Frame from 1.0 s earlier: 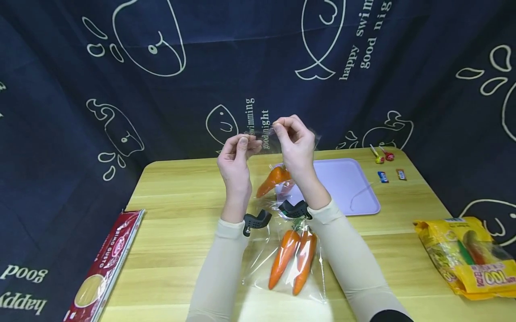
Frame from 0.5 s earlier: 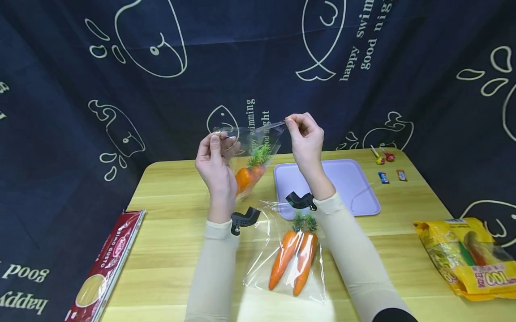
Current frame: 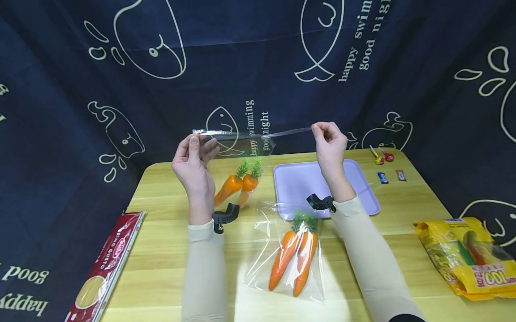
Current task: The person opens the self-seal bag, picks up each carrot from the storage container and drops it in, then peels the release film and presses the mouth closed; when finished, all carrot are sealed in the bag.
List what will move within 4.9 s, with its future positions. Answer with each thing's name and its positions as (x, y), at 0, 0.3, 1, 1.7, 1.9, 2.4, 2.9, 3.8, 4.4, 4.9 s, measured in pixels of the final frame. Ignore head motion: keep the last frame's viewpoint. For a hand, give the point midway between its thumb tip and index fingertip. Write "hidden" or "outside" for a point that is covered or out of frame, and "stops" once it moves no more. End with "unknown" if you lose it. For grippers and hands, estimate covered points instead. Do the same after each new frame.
clear self-seal bag with two carrots: (239, 177) (233, 178) (229, 179) (233, 179) (237, 179) (256, 178) (267, 173) (273, 167) (276, 170) (279, 174)
thin clear release film strip: (281, 133) (302, 140) (350, 183) (339, 187) hidden hidden hidden hidden hidden hidden
left hand: (202, 135) (199, 137) (193, 137) (204, 136) (208, 136) (218, 136) (234, 140) (236, 134) (242, 137) (245, 142)
right hand: (317, 126) (337, 132) (376, 162) (333, 148) (286, 155) (278, 148) (283, 141) (299, 130) (311, 140) (308, 147)

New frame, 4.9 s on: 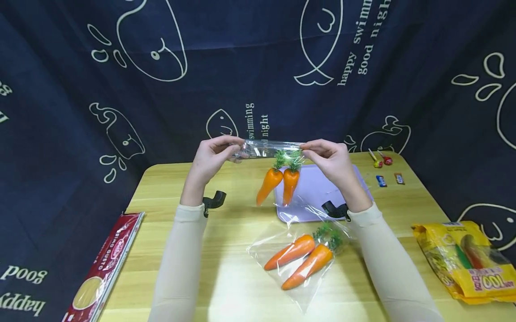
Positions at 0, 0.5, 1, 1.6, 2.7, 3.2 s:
clear self-seal bag with two carrots: (278, 176) (283, 174) (274, 178) (284, 177) (343, 203) (345, 215)
left hand: (244, 144) (260, 153) (270, 149) (269, 147) (306, 196) (289, 203)
right hand: (307, 150) (305, 147) (285, 149) (302, 148) (381, 161) (380, 171)

